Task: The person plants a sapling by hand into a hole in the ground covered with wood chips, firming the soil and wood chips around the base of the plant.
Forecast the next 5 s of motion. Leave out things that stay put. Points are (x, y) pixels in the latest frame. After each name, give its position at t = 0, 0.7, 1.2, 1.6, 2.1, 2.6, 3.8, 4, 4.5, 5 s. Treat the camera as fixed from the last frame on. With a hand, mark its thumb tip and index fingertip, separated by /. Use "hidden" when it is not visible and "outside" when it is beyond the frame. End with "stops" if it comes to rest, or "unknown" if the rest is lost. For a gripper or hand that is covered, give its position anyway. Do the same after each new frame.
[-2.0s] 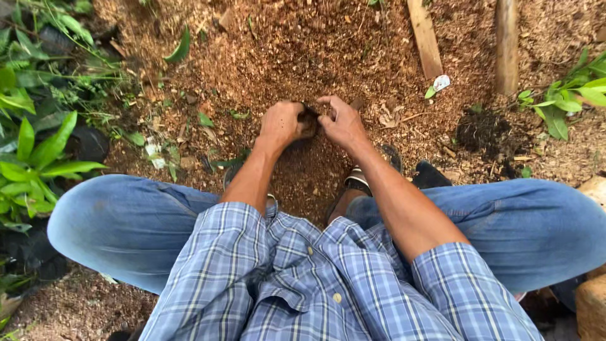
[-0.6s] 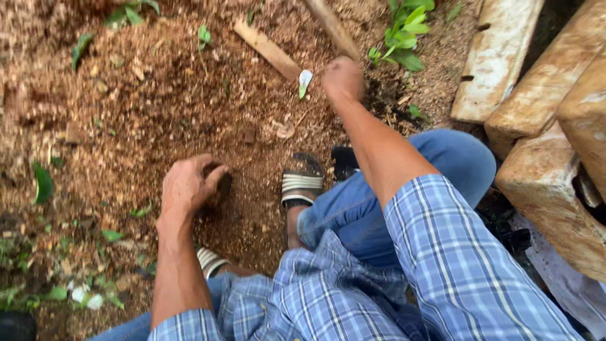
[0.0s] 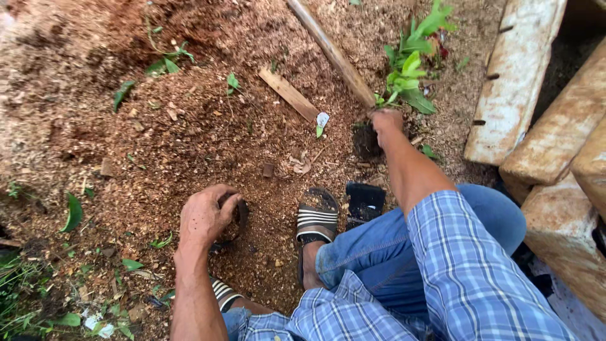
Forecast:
green leafy sapling: (402, 78) (300, 80) (154, 160) (146, 162) (154, 188) (148, 194) (157, 194) (150, 220) (160, 222) (178, 221)
black plastic nursery bag: (230, 223) (222, 198) (218, 203) (215, 207) (212, 218) (214, 217) (220, 210) (218, 208) (221, 204) (222, 203)
left hand: (239, 197)/(235, 190) (209, 196)/(192, 188) (200, 199)/(193, 191) (200, 210)/(187, 197) (208, 204)/(181, 185) (205, 200)/(189, 192) (215, 207)/(191, 194) (202, 201)/(190, 195) (213, 212)/(209, 206) (213, 229)/(208, 221)
right hand: (368, 111)/(372, 112) (286, 92)/(288, 93) (192, 197)/(186, 191) (205, 196)/(200, 181) (210, 203)/(215, 197) (221, 199)/(222, 194) (224, 198)/(216, 191) (227, 201)/(219, 197) (229, 98)/(243, 78) (266, 104)/(259, 91)

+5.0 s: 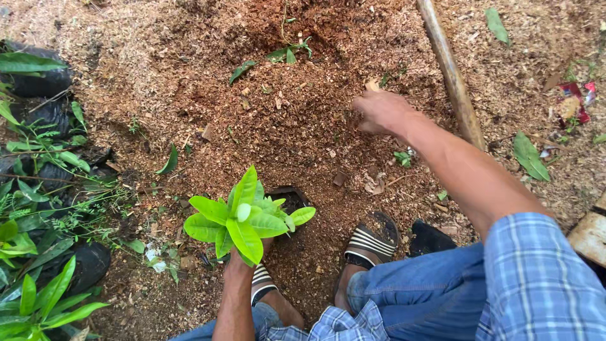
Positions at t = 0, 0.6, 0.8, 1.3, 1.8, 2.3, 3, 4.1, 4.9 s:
green leafy sapling: (248, 216) (245, 210) (243, 192) (235, 185) (246, 191) (277, 197) (224, 179) (230, 189) (245, 255)
black plastic nursery bag: (286, 207) (285, 209) (287, 212) (285, 219) (295, 212) (300, 219) (292, 205) (292, 208) (296, 211)
left hand: (271, 228)/(268, 219) (270, 210)/(268, 201) (270, 212)/(264, 196) (275, 203)/(262, 186) (291, 214)/(274, 196) (269, 206)/(268, 194) (273, 207)/(258, 186) (280, 194)/(278, 185) (282, 199)/(279, 193)
right hand: (362, 127)/(360, 111) (323, 142)/(324, 116) (310, 147)/(342, 119) (288, 196)/(282, 183) (302, 202)/(303, 185) (315, 181)/(318, 160) (304, 206)/(297, 174) (299, 206)/(296, 200) (304, 218)/(291, 201)

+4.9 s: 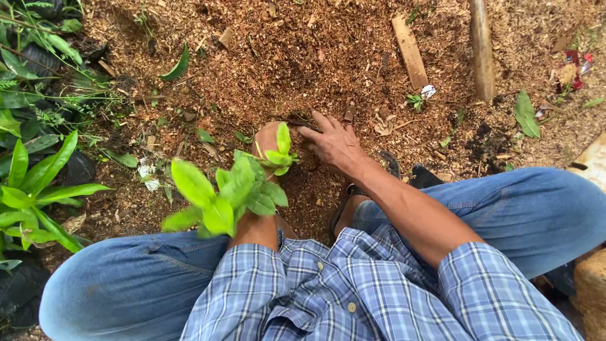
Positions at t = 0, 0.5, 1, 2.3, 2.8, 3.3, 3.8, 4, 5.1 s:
green leafy sapling: (244, 185) (259, 173) (322, 173) (344, 160) (270, 94) (277, 103) (280, 118) (276, 141) (286, 147)
black plastic nursery bag: (303, 144) (300, 141) (301, 146) (317, 140) (307, 142) (303, 152) (308, 150) (307, 156) (303, 144)
left hand: (289, 133)/(286, 128) (289, 130)/(291, 127) (287, 129)/(287, 133) (311, 159)/(317, 144) (300, 136)/(296, 113) (301, 143)/(296, 126) (289, 139)/(288, 121) (306, 145)/(296, 129) (281, 121)/(282, 114)
right hand: (313, 148)/(302, 130) (308, 139)/(299, 128) (314, 143)/(309, 135) (328, 119)/(316, 110) (319, 126)/(321, 98) (320, 141)/(308, 132) (320, 140)/(324, 119) (326, 143)/(321, 134) (323, 142)/(321, 133)

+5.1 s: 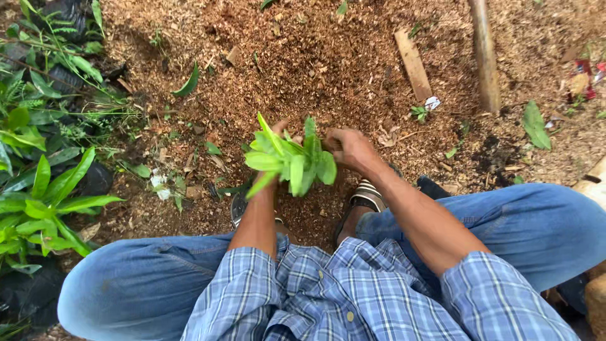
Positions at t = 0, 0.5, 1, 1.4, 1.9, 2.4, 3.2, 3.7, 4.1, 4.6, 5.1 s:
green leafy sapling: (292, 159) (317, 189) (333, 184) (346, 181) (337, 172) (364, 137) (348, 126) (337, 97) (329, 88) (314, 102) (319, 94)
black plastic nursery bag: (308, 156) (309, 152) (312, 150) (303, 147) (307, 147) (308, 147) (302, 153) (302, 143) (301, 147) (302, 156) (307, 153)
left hand: (287, 134)/(288, 126) (298, 143)/(298, 135) (297, 141)/(297, 141) (292, 137)/(289, 131) (295, 137)/(292, 131) (297, 138)/(295, 133) (289, 172)/(294, 160) (298, 166)/(303, 164) (285, 161)/(291, 157) (287, 174)/(291, 158) (305, 172)/(305, 170)
right hand: (328, 154)/(326, 145) (322, 157)/(312, 147) (323, 160)/(312, 140) (321, 152)/(307, 133) (321, 154)/(308, 136) (327, 149)/(319, 135) (311, 152)/(307, 140) (313, 144)/(310, 136) (313, 149)/(308, 134) (321, 155)/(313, 145) (326, 154)/(317, 148)

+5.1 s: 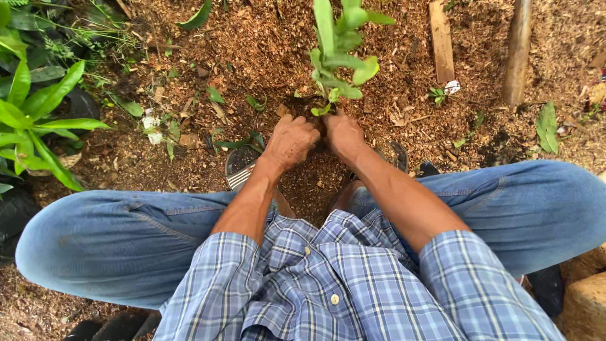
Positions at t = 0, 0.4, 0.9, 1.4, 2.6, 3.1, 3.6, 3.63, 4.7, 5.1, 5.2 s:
green leafy sapling: (336, 62) (305, 51) (290, 67) (296, 84) (340, 92) (347, 79) (345, 72) (341, 73) (343, 66) (351, 84) (352, 72)
black plastic nursery bag: (312, 123) (310, 127) (309, 129) (318, 139) (323, 136) (317, 130) (310, 131) (308, 129) (306, 128) stops
left hand: (308, 143)/(308, 141) (298, 134)/(300, 133) (294, 141)/(298, 131) (311, 145)/(312, 137) (307, 138)/(319, 126) (305, 138)/(308, 138) (303, 142)/(307, 133) (304, 140)/(308, 133) (295, 115)/(285, 101) (298, 131)/(285, 115) (298, 130)/(282, 110)
right hand: (332, 129)/(323, 120) (321, 129)/(313, 104) (329, 136)/(313, 113) (328, 134)/(315, 113) (320, 124)/(320, 110) (317, 124)/(317, 114) (318, 112)/(312, 109) (317, 109)/(312, 106) (325, 114)/(327, 99) (317, 133)/(323, 105) (319, 132)/(324, 104)

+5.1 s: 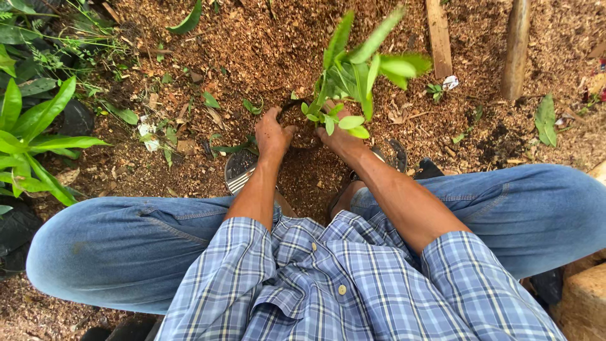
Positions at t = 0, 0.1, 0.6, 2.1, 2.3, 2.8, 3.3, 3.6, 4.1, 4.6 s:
green leafy sapling: (348, 81) (349, 68) (307, 58) (250, 78) (258, 77) (267, 56) (279, 51) (290, 60) (289, 69) (276, 54)
black plastic nursery bag: (300, 127) (301, 126) (314, 127) (289, 134) (287, 132) (303, 131) (307, 123) stops
left hand: (296, 130)/(283, 113) (296, 128)/(280, 109) (310, 116)/(291, 98) (282, 112)/(277, 100) (275, 113)/(272, 102) (299, 117)/(292, 105) (302, 105)/(294, 88) (302, 110)/(296, 96) (303, 109)/(296, 93) (305, 104)/(296, 87)
right hand: (316, 131)/(321, 103) (318, 130)/(321, 101) (327, 131)/(327, 112) (573, 253)/(583, 247) (432, 273)/(445, 263) (446, 273)/(440, 264) (605, 177)/(603, 157) (328, 114)/(314, 109) (329, 112)/(317, 103) (323, 137)/(312, 132)

